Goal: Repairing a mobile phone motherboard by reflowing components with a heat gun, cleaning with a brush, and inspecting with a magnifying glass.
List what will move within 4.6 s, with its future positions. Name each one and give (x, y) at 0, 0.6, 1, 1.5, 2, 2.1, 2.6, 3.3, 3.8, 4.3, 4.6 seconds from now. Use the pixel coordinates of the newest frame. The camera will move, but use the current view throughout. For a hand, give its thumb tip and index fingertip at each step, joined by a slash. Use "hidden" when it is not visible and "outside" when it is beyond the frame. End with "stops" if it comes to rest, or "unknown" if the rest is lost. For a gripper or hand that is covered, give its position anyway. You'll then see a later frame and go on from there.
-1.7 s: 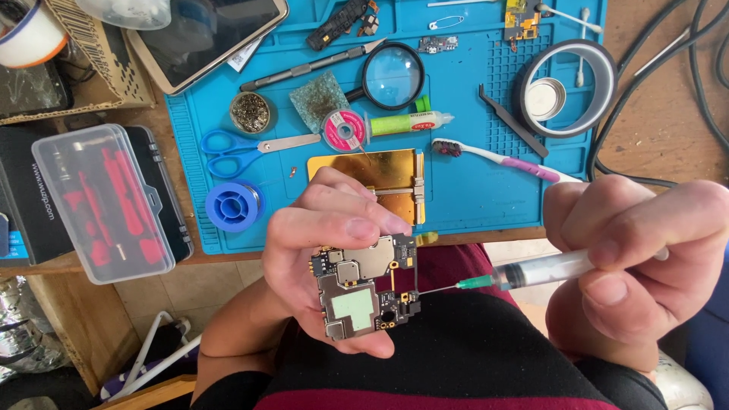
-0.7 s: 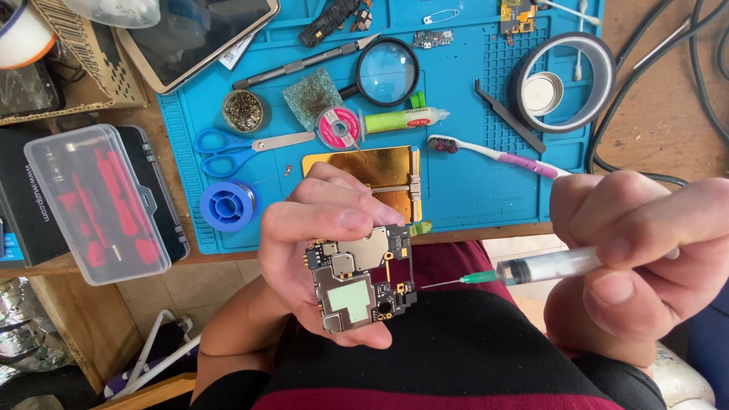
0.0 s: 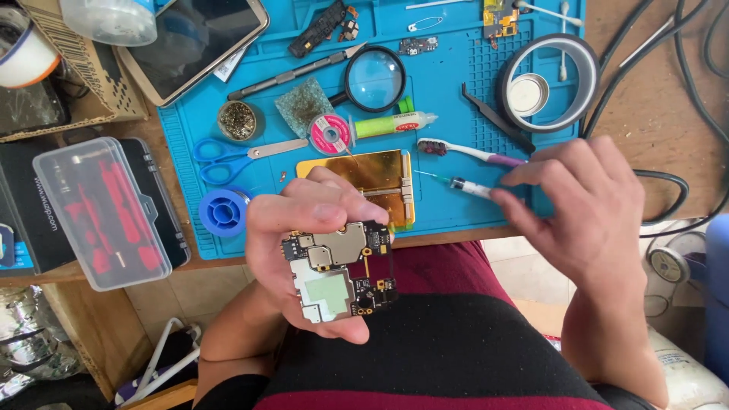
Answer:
phone motherboard: (339, 271) (336, 282) (346, 280) (352, 285) (350, 282) (351, 285) (350, 283) (346, 300) (341, 298) (338, 290) (337, 290)
syringe with green needle hub: (478, 190) (489, 177) stops
pink and white toothbrush: (496, 158) (503, 156) (522, 264) (519, 267) (531, 270) (525, 273) (559, 242) (542, 208) (536, 201) stops
left hand: (366, 337)/(330, 223) (362, 351)/(325, 232) (370, 349)/(338, 229) (379, 348)/(347, 236) (375, 351)/(345, 232) (377, 354)/(348, 236) (370, 353)/(344, 234) (375, 365)/(333, 252) (380, 366)/(329, 253) (371, 366)/(323, 239) (365, 369)/(322, 238)
right hand: (490, 190)/(518, 176) (509, 158)/(539, 146) (551, 261)/(564, 249) (534, 269)/(553, 258) (544, 272)/(564, 262) (539, 273)/(559, 263) (565, 251)/(584, 237) (551, 211)/(577, 204) (548, 205)/(573, 197) (545, 200)/(569, 193) (543, 201)/(566, 193)

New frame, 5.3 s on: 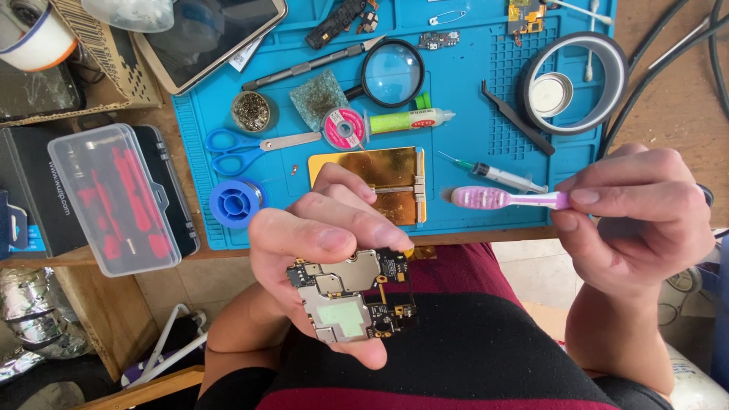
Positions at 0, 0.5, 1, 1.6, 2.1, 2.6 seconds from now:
phone motherboard: (351, 295) (346, 284) (336, 280) (298, 268) (292, 237) (279, 255)
pink and white toothbrush: (551, 200) (519, 200) (484, 187) (469, 198) stops
black magnifying glass: (393, 73) (393, 73) (393, 73) (393, 73) (393, 73) (374, 86)
left hand: (385, 363)/(335, 248) (376, 358)/(330, 232) (373, 341)/(319, 232) (330, 327)/(286, 218) (322, 293)/(279, 190) (308, 309)/(264, 206)
right hand: (560, 205)/(586, 198) (517, 202)/(540, 199) (479, 179)/(502, 170) (437, 105)/(447, 66) (423, 90)/(433, 40) (349, 89)/(368, 92)

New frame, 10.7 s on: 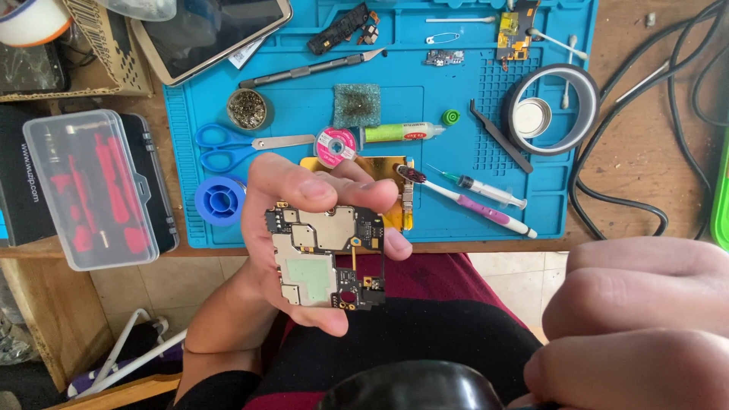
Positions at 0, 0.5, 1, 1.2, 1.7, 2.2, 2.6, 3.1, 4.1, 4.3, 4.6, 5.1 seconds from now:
phone motherboard: (326, 257) (322, 247) (323, 243) (323, 234) (321, 229) (329, 227) (332, 218) (340, 207) (325, 236) (323, 237) (320, 253) (327, 254)
black magnifying glass: hidden hidden (393, 401) (394, 409) (395, 402) (399, 396) (400, 390) (406, 377) (394, 357) (393, 346) (384, 336) (389, 340)
left hand: (340, 328)/(319, 205) (333, 319)/(314, 201) (337, 310)/(315, 196) (344, 297)/(316, 192) (339, 294)/(314, 186) (344, 297)/(321, 186) (348, 284)/(325, 176) (364, 259)/(331, 163) (342, 295)/(318, 187) (343, 298)/(317, 190) (334, 318)/(315, 203) (336, 300)/(319, 219)

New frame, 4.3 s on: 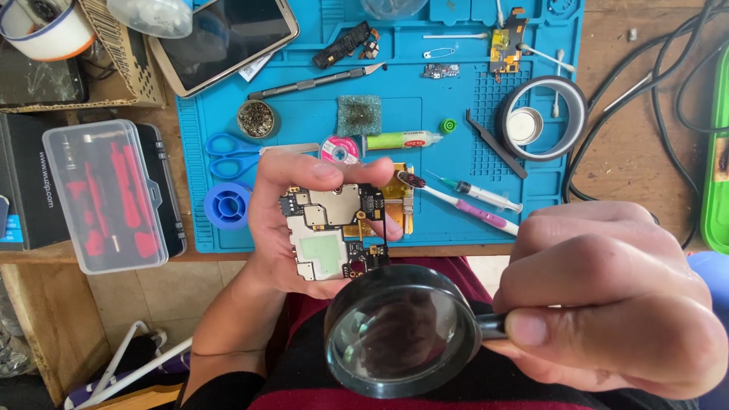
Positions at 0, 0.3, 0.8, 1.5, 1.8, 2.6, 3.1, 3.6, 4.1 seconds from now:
phone motherboard: (334, 231) (332, 246) (339, 245) (335, 238) (335, 237) (333, 230) (334, 229) (339, 224) (341, 220)
black magnifying glass: (402, 331) (393, 323) (399, 325) (403, 329) (402, 329) (397, 337) (394, 339) (391, 341) (388, 346)
left hand: (352, 290)/(329, 187) (345, 308)/(328, 198) (347, 290)/(333, 210) (341, 299)/(323, 197) (359, 286)/(322, 188) (328, 304)/(339, 175) (320, 297)/(349, 173) (314, 292)/(370, 159) (302, 282)/(387, 149)
right hand: (506, 330)/(534, 321) (488, 324)/(518, 309) (489, 319)/(531, 311) (495, 316)/(532, 313) (495, 316)/(531, 313) (500, 317)/(516, 318) (500, 321)/(516, 322) (495, 318)/(509, 323) (491, 325)/(501, 328)

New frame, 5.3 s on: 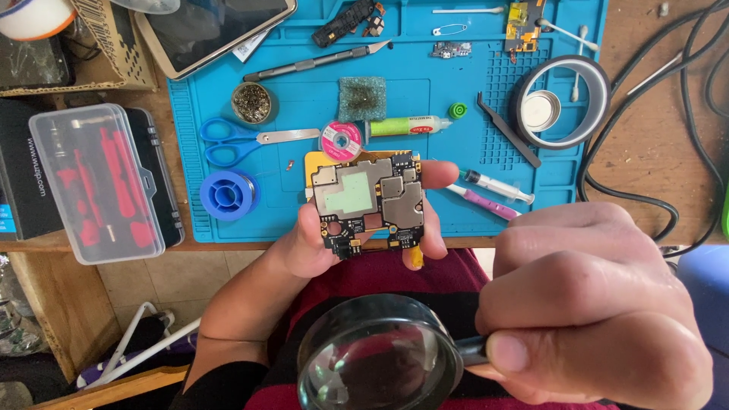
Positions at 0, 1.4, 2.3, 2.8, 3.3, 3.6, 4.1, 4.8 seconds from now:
phone motherboard: (368, 204) (355, 210) (366, 208) (366, 209) (360, 209) (362, 204) (382, 201) (392, 210)
black magnifying glass: (379, 361) (381, 359) (373, 365) (368, 366) (372, 362) (377, 361) (571, 244) (664, 125)
left hand: (303, 218)/(448, 172) (297, 246)/(433, 164) (297, 196)/(446, 194) (299, 194)/(452, 201) (303, 231)/(415, 170) (313, 240)/(403, 163) (405, 247)/(365, 160) (372, 280)/(403, 154)
right hand: (496, 349)/(516, 347) (492, 344)/(516, 343) (491, 343)/(503, 344) (486, 346)/(494, 344) (487, 337)/(502, 343) (491, 347)/(511, 342) (675, 273)/(671, 242) (486, 216)/(506, 187)

